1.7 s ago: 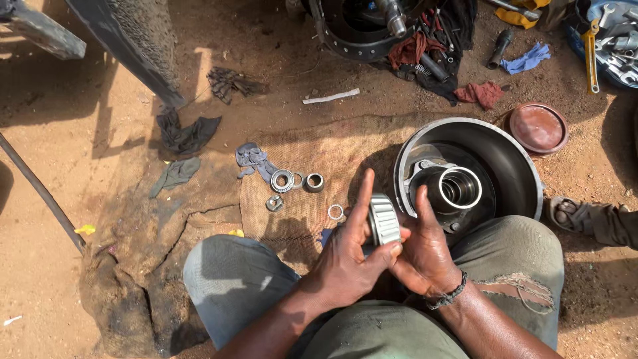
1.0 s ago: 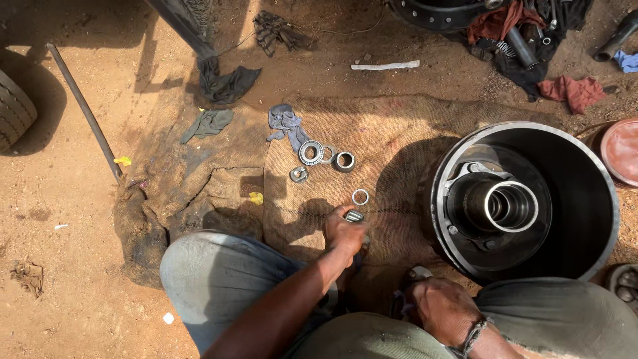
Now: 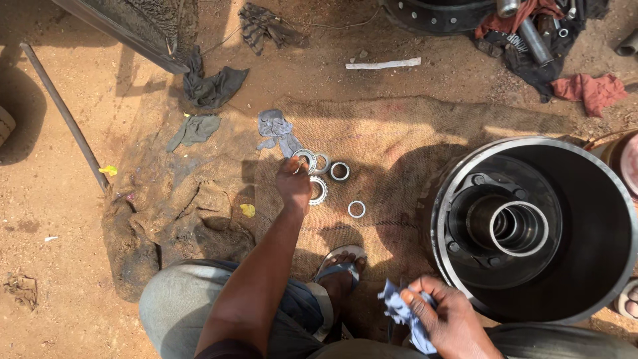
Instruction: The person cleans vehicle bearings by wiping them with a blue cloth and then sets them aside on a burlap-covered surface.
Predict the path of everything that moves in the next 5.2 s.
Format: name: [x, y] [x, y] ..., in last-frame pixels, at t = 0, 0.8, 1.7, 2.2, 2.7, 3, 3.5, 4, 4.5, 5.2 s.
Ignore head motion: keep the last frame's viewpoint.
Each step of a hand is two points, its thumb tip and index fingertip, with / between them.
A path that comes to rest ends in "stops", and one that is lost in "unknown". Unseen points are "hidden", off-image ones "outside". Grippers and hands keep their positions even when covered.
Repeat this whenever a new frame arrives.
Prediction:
thin metal ring washer: [357, 209] [345, 211] hidden hidden hidden hidden hidden [407, 354] [378, 352] [334, 348]
light blue wiping cloth: [409, 311] [395, 327] outside outside outside outside outside outside [430, 339] outside
left hand: [307, 167]/[301, 159] [342, 215]/[343, 213] outside/[418, 328] outside/[408, 289] outside/[424, 260] outside/[454, 343] outside outside outside/[407, 351] [314, 349]/[348, 341]
right hand: [404, 298]/[407, 300] [405, 335]/[396, 302] [433, 338]/[414, 327] outside/[418, 320] outside/[417, 325] [487, 348]/[453, 300] outside/[417, 351] outside [473, 290]/[468, 281] outside

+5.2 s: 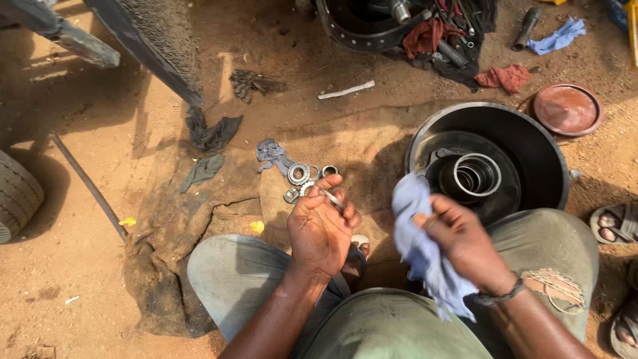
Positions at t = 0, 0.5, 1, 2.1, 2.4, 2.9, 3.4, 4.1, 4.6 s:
thin metal ring washer: [332, 197] hidden hidden [381, 210] [385, 223] [402, 195] [355, 175] [319, 160] [319, 160]
light blue wiping cloth: [424, 244] [365, 215] [367, 231] [382, 254] [394, 248] [402, 242] [384, 226] [424, 172] [431, 188]
left hand: [320, 193]/[338, 180] [346, 199]/[371, 187] [341, 192]/[350, 165] [380, 225]/[377, 218] [389, 226]/[391, 223] [391, 192]/[390, 191] [303, 198]/[304, 197] [411, 169]/[410, 146] [437, 161]/[442, 158]
right hand: [409, 231]/[399, 226] [357, 174]/[358, 170] [372, 195]/[374, 168] [379, 205]/[369, 209] [394, 212]/[387, 209] [402, 209]/[390, 210] [388, 213]/[384, 208] [453, 171]/[432, 174] [455, 216]/[457, 193]

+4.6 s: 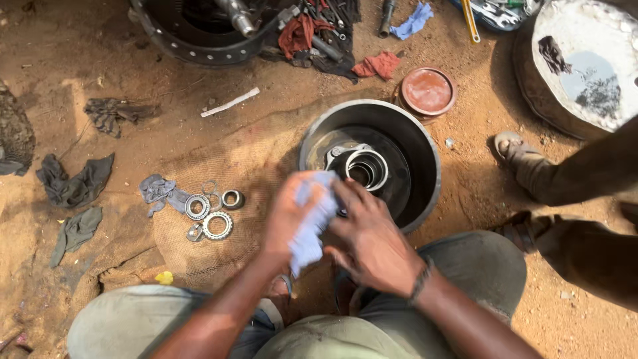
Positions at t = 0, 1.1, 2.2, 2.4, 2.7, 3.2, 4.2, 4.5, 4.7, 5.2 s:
light blue wiping cloth: [311, 219] [144, 254] [143, 265] [167, 253] [322, 241] [330, 243] [285, 244] [352, 232] [290, 203] [311, 233]
left hand: [309, 190]/[315, 183] [140, 232]/[127, 233] [153, 239]/[145, 250] [171, 231]/[166, 238] [319, 241]/[315, 224] [344, 242]/[337, 211] [289, 251]/[288, 229] [342, 252]/[341, 222] [291, 210]/[290, 198] [315, 252]/[316, 235]
right hand: [333, 255]/[329, 229] [479, 142]/[473, 144] [556, 199]/[513, 191] [511, 182]/[473, 186] [369, 227]/[329, 237] [325, 246]/[311, 229] [342, 277]/[326, 229] [389, 193]/[339, 182] [434, 197]/[365, 166] [426, 166]/[361, 168]

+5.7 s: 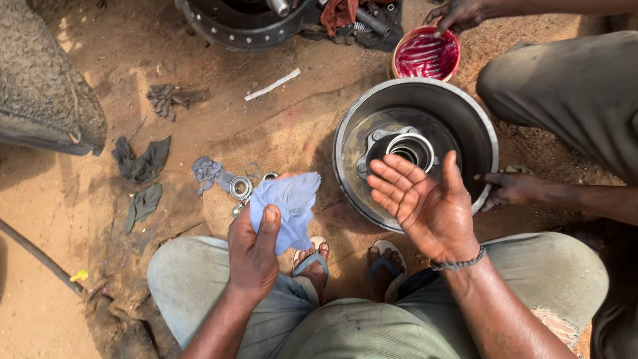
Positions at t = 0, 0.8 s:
light blue wiping cloth: [286, 207] [293, 232]
left hand: [272, 209]/[281, 184] [294, 232]/[299, 232]
right hand: [465, 149]/[391, 154] [373, 313]/[336, 265]

